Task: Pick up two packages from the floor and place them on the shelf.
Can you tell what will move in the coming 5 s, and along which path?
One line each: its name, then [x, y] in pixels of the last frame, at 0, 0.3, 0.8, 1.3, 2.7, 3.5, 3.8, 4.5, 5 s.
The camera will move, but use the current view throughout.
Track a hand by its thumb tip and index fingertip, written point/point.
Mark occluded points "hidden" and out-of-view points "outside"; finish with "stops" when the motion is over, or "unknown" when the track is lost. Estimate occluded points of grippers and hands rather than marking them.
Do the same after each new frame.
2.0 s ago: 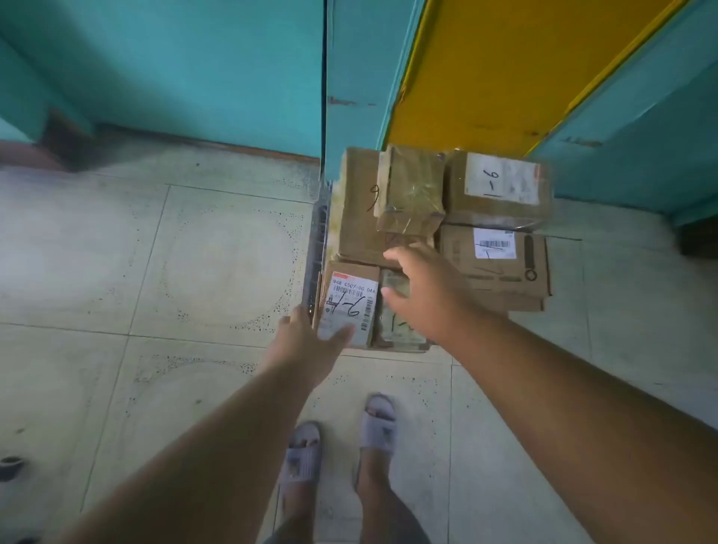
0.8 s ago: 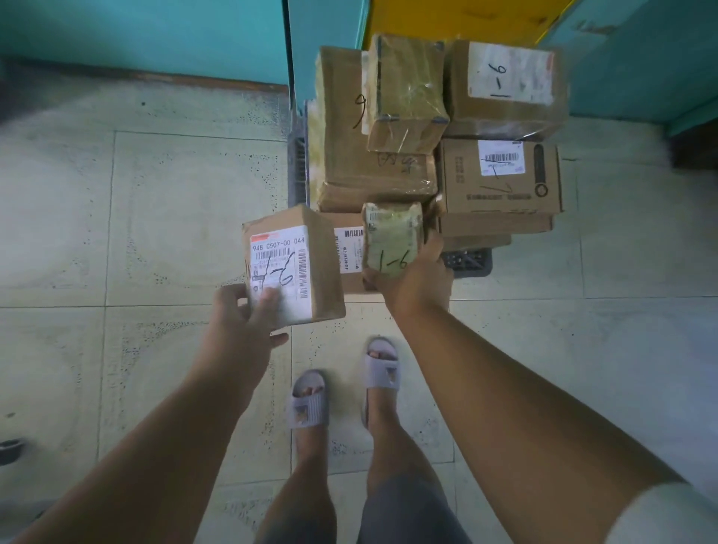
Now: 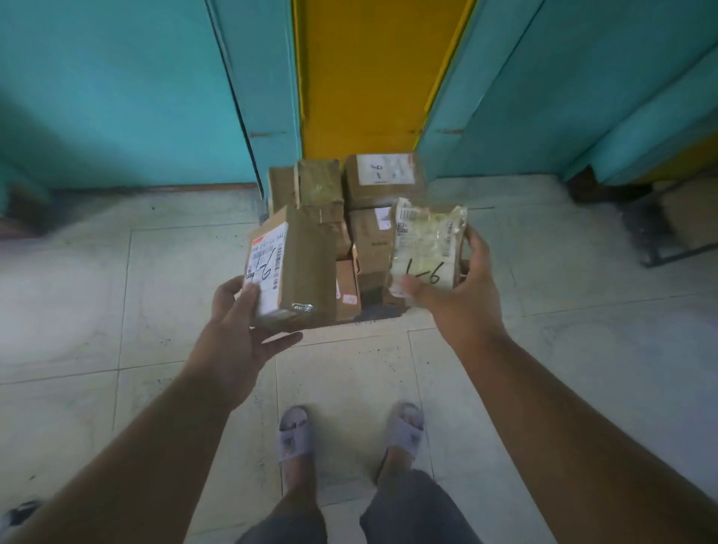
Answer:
small cardboard box with white label marked 1-6: [291, 270] [488, 240] outside outside outside outside outside stops
shiny tape-wrapped parcel marked 1-6: [426, 251] outside outside outside hidden outside outside outside outside
left hand: [254, 284]/[261, 276] [483, 251]/[466, 235] outside outside outside outside outside outside outside
right hand: [401, 283]/[453, 228] [702, 264]/outside outside outside unknown

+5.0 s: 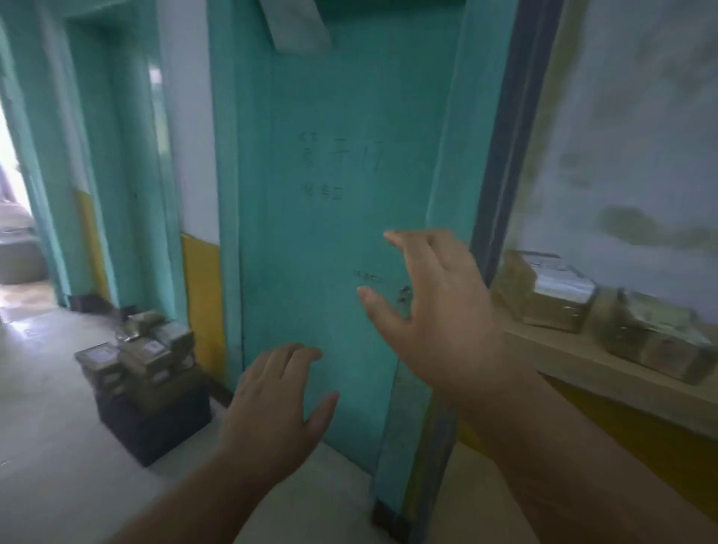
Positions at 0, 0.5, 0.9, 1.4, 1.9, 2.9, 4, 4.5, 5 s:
small taped box with sticker marked 1-7: [146, 321] [146, 321] [146, 321] [146, 321] [146, 321] [147, 321] [123, 286] [123, 290] [128, 311]
left hand: [332, 395]/[316, 359] [11, 359]/[9, 336] outside [27, 273]/[31, 264] [85, 266]/[92, 261] [139, 316]/[132, 321] [116, 271]/[120, 282] [110, 281]/[121, 288] [118, 308]/[123, 311]
right hand: [364, 289]/[391, 240] [34, 263]/[71, 229] [28, 243]/[48, 220] [45, 230]/[67, 218] [101, 232]/[120, 228] [144, 308]/[156, 306] [127, 275]/[124, 285] [124, 275]/[140, 288] [152, 330]/[162, 332]

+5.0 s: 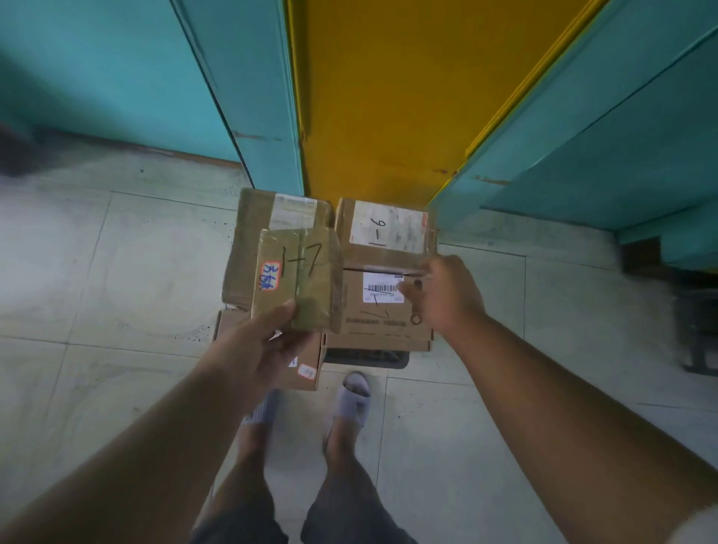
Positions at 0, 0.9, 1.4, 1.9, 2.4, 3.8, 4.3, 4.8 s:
small taped box with sticker marked 1-7: [297, 280] [317, 264] [321, 288] [300, 309] [321, 362] outside outside outside
flat printed cardboard box marked 1-7: [379, 306] [379, 306] [385, 309] [387, 310] [530, 377] hidden outside outside
left hand: [294, 307]/[300, 297] [315, 288]/[321, 280] [315, 314]/[323, 302] [296, 331]/[298, 317] [310, 406]/[318, 364] outside outside outside
right hand: [398, 283]/[416, 268] [389, 254]/[417, 218] [395, 308]/[438, 283] [399, 315]/[439, 294] [581, 387]/[590, 362] unknown

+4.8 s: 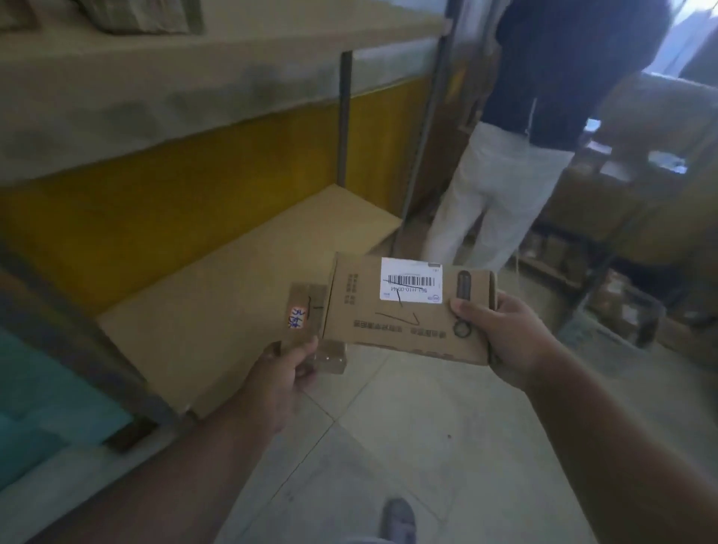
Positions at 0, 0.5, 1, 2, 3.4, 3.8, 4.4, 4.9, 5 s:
small taped box with sticker marked 1-7: [311, 326] [233, 311] [178, 320] [175, 324] [175, 324] hidden hidden hidden hidden
flat printed cardboard box marked 1-7: [409, 307] [325, 232] [269, 228] [239, 240] [235, 283] hidden hidden hidden hidden
left hand: [316, 344]/[312, 338] [244, 321]/[234, 329] [192, 321]/[182, 339] [227, 307]/[233, 307] [216, 474]/[179, 498] unknown
right hand: [451, 304]/[442, 295] [347, 235]/[336, 232] [291, 235]/[284, 232] [265, 236]/[268, 229] [191, 425]/[156, 415] unknown

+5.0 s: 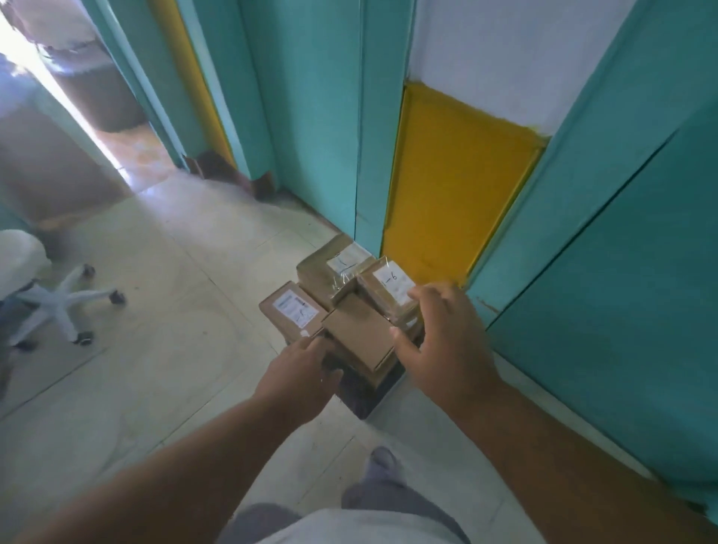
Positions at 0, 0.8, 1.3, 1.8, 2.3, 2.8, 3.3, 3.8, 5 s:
flat cardboard box marked 1-8: [359, 331] [361, 328] [359, 340] [334, 324] [286, 283] [236, 205] [213, 218] [239, 267] [240, 259]
flat cardboard box with small red sticker marked 1-8: [294, 311] [294, 311] [294, 311] [294, 311] [294, 311] [294, 311] [294, 311] [294, 311] [269, 331]
left hand: [341, 364]/[340, 345] [322, 316]/[325, 308] [319, 333]/[328, 317] [285, 277]/[293, 266] [213, 272]/[233, 241] [167, 222]/[182, 221] [175, 210]/[185, 198] [212, 253]/[219, 251] [197, 230]/[210, 223]
right hand: [394, 329]/[412, 296] [363, 336]/[378, 331] [373, 333]/[383, 342] [367, 292]/[384, 283] [300, 222]/[326, 218] [242, 197]/[251, 207] [236, 240]/[239, 253] [251, 297]/[245, 304] [222, 348]/[243, 347]

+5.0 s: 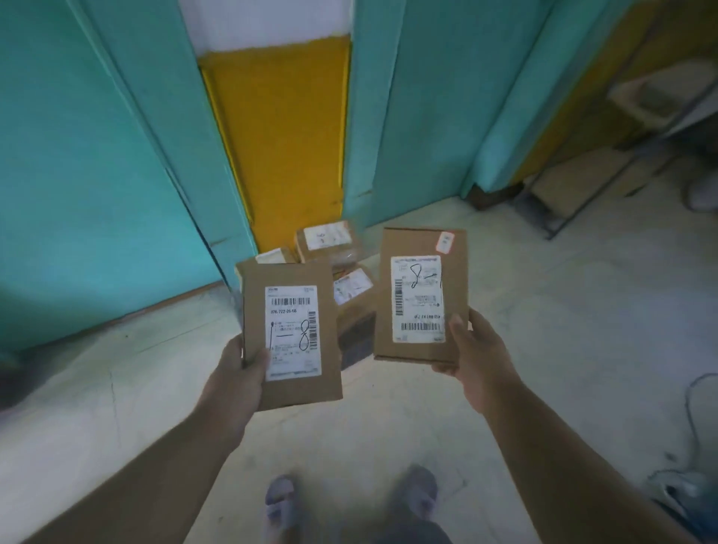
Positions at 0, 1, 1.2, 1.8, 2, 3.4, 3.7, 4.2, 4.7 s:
flat cardboard box marked 1-8: [292, 333] [660, 189] outside outside outside [611, 199] [576, 191] stops
flat cardboard box with small red sticker marked 1-8: [421, 295] outside outside outside outside [651, 177] [617, 173] [593, 177] [586, 182]
left hand: [266, 348]/[261, 330] [667, 175]/[659, 170] outside outside outside [625, 196]/[611, 196] [588, 193]/[582, 189] [587, 194]/[580, 194] [605, 207]/[598, 204]
right hand: [453, 316]/[448, 305] outside outside outside outside [669, 179]/[661, 179] [634, 176]/[627, 176] [605, 181]/[603, 180] [598, 184]/[598, 183]

